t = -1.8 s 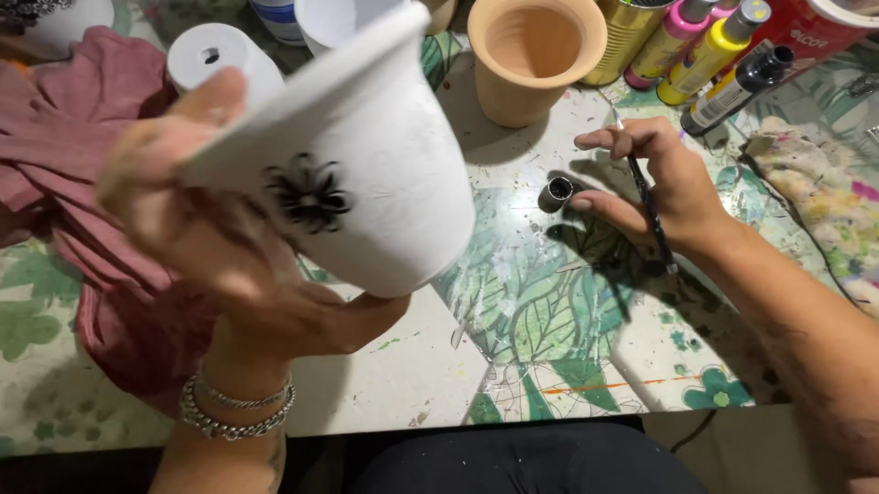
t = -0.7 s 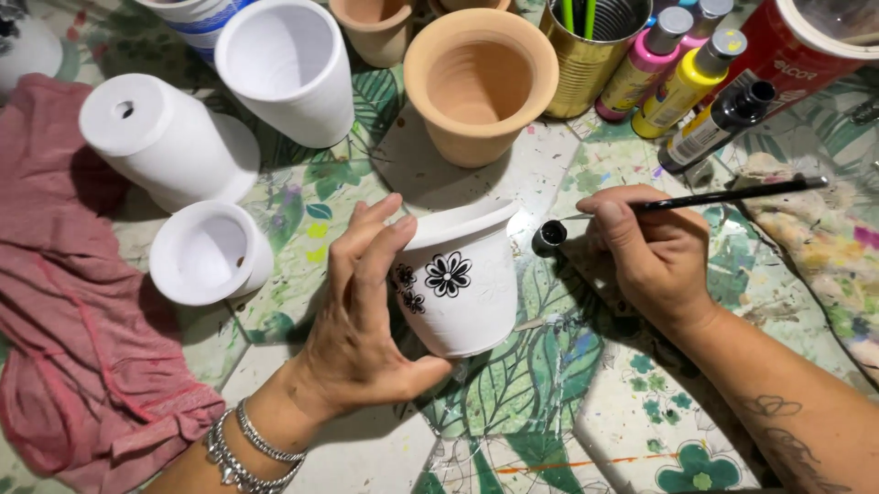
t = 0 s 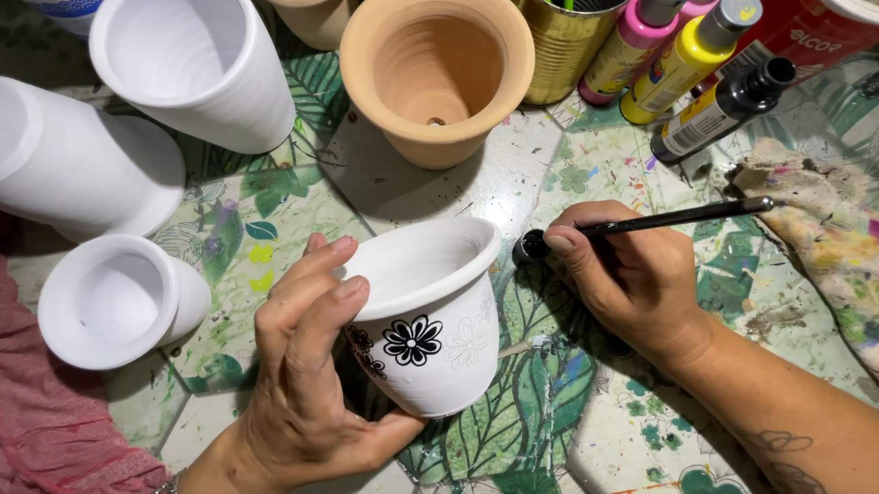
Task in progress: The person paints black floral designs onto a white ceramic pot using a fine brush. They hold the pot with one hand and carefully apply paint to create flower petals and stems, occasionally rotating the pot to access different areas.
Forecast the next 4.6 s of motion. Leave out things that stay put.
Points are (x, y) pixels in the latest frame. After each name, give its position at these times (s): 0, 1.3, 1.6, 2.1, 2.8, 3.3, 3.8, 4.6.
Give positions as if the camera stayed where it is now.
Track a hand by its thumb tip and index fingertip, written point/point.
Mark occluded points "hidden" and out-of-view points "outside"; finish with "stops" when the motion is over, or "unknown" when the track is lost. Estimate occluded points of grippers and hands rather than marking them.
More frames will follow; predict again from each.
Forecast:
white ceramic pot with black flowers: (423, 318) (423, 349) (427, 356) stops
fine black paintbrush: (648, 222) (704, 438) (681, 460) (674, 472) (674, 471) (680, 471) (675, 484) (672, 490)
left hand: (428, 379)/(351, 291) (389, 400)/(348, 289) stops
right hand: (561, 234)/(560, 231) (524, 414)/(520, 376) (493, 417)/(502, 381) (494, 416)/(499, 392) (491, 410)/(496, 389) (496, 406)/(501, 386) (483, 411)/(493, 390) (478, 418)/(492, 395)

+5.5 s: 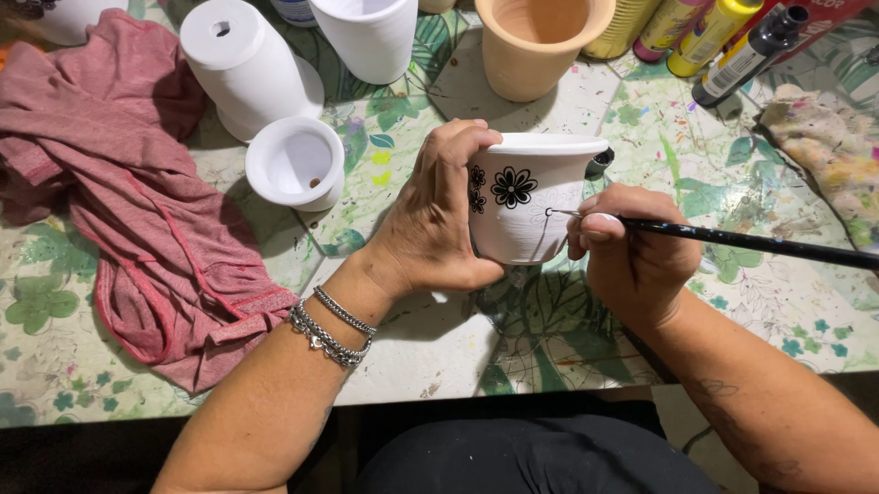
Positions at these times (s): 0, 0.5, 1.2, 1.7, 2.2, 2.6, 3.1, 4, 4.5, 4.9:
fine black paintbrush: (721, 237) (721, 235) (718, 237) (719, 231) (752, 188) (728, 214) (726, 219) (731, 219) (741, 219) (731, 219)
right hand: (590, 217)/(591, 214) (589, 215)/(589, 214) (583, 218)/(585, 213) (594, 217)/(593, 213) (624, 193)/(612, 193) (595, 209)/(588, 215) (587, 203)/(585, 206) (593, 206)/(590, 209) (600, 205)/(590, 218) (589, 210)/(587, 212)

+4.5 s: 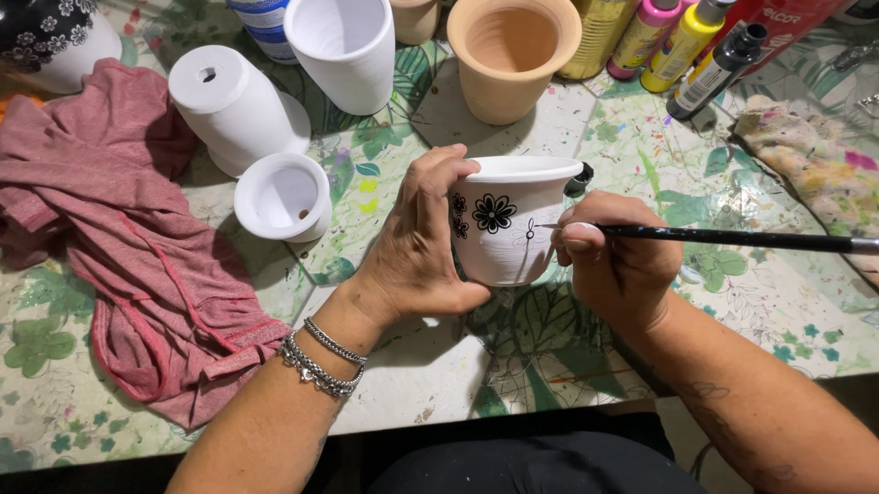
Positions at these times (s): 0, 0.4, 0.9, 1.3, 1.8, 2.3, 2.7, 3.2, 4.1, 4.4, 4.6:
fine black paintbrush: (709, 237) (700, 237) (699, 244) (701, 242) (710, 234) (708, 237) (703, 244) (827, 105) (709, 128) (667, 134) (648, 145)
right hand: (574, 229)/(568, 239) (564, 234)/(564, 234) (561, 229)/(561, 228) (568, 218)/(568, 220) (579, 217)/(577, 218) (573, 225)/(569, 233) (563, 236)/(567, 240) outside/(869, 105) (637, 140)/(635, 152) (596, 158)/(603, 161) (589, 162)/(591, 167)

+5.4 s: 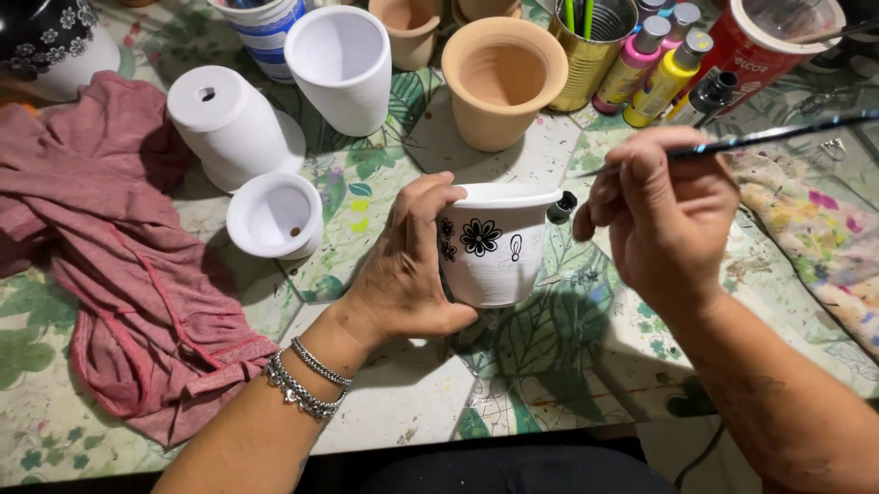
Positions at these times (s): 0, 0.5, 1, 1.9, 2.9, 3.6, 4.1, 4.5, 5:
fine black paintbrush: (728, 144) (680, 228) (673, 233) (675, 237) (671, 244) stops
right hand: (638, 160)/(617, 172) (569, 245)/(564, 243) (560, 249)/(557, 249) (564, 244)/(562, 242) (559, 253)/(557, 246) (562, 250)/(559, 249) (563, 250)/(560, 244) (564, 253)/(560, 259) (567, 252)/(564, 250)

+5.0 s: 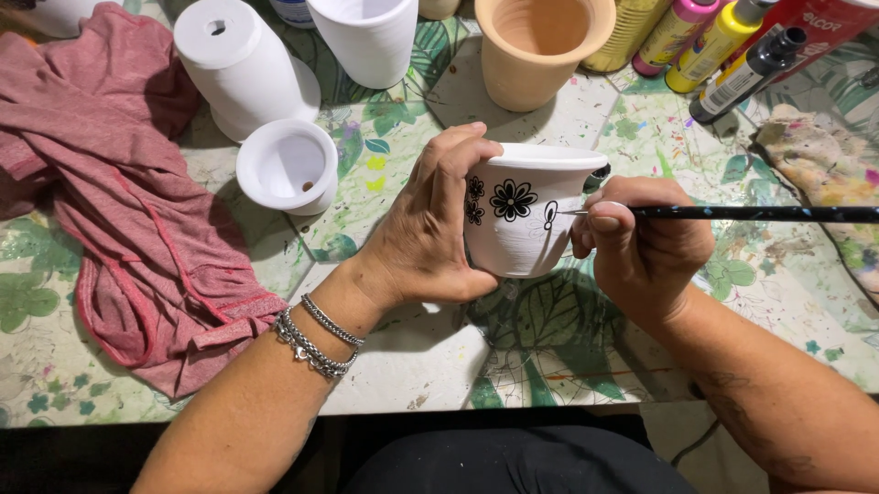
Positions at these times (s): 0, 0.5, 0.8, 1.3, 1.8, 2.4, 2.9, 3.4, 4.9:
fine black paintbrush: (722, 213) (722, 216) (720, 222) (720, 220) (722, 213) (723, 214) (824, 60) (677, 133) (733, 227)
right hand: (608, 214)/(600, 214) (604, 221)/(597, 222) (595, 223)/(592, 225) (598, 221)/(591, 231) (601, 212)/(594, 226) (604, 210)/(594, 231) (730, 66)/(703, 106) (610, 152)/(612, 157) (621, 218)/(611, 213)

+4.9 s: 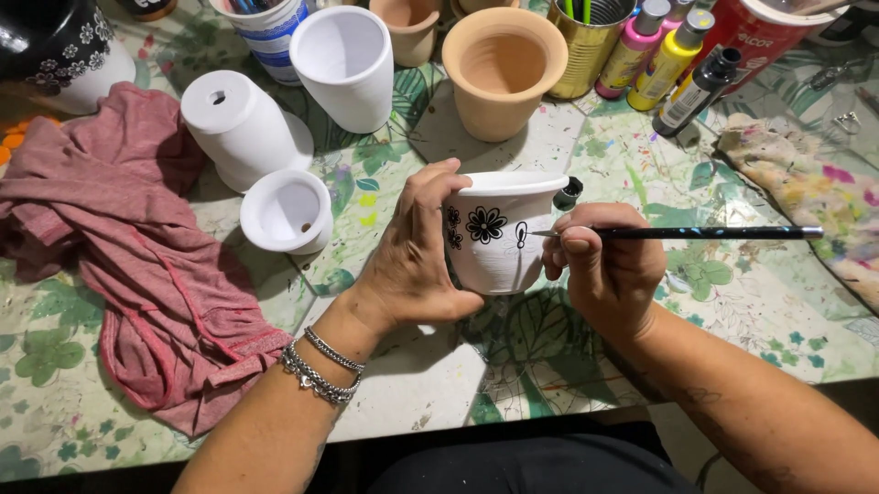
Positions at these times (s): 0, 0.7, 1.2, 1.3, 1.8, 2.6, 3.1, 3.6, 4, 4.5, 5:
fine black paintbrush: (679, 233) (678, 232) (681, 230) (684, 229) (683, 240) (683, 236) (679, 244) (683, 244) (682, 242) (698, 225) (670, 129)
right hand: (580, 234)/(573, 229) (574, 234)/(568, 229) (579, 230)/(573, 228) (579, 230)/(573, 229) (573, 241)/(568, 239) (572, 236)/(568, 236) (566, 244)/(560, 244) (572, 242)/(566, 242) (568, 246)/(562, 241) (609, 227)/(598, 230) (594, 159)/(595, 177)

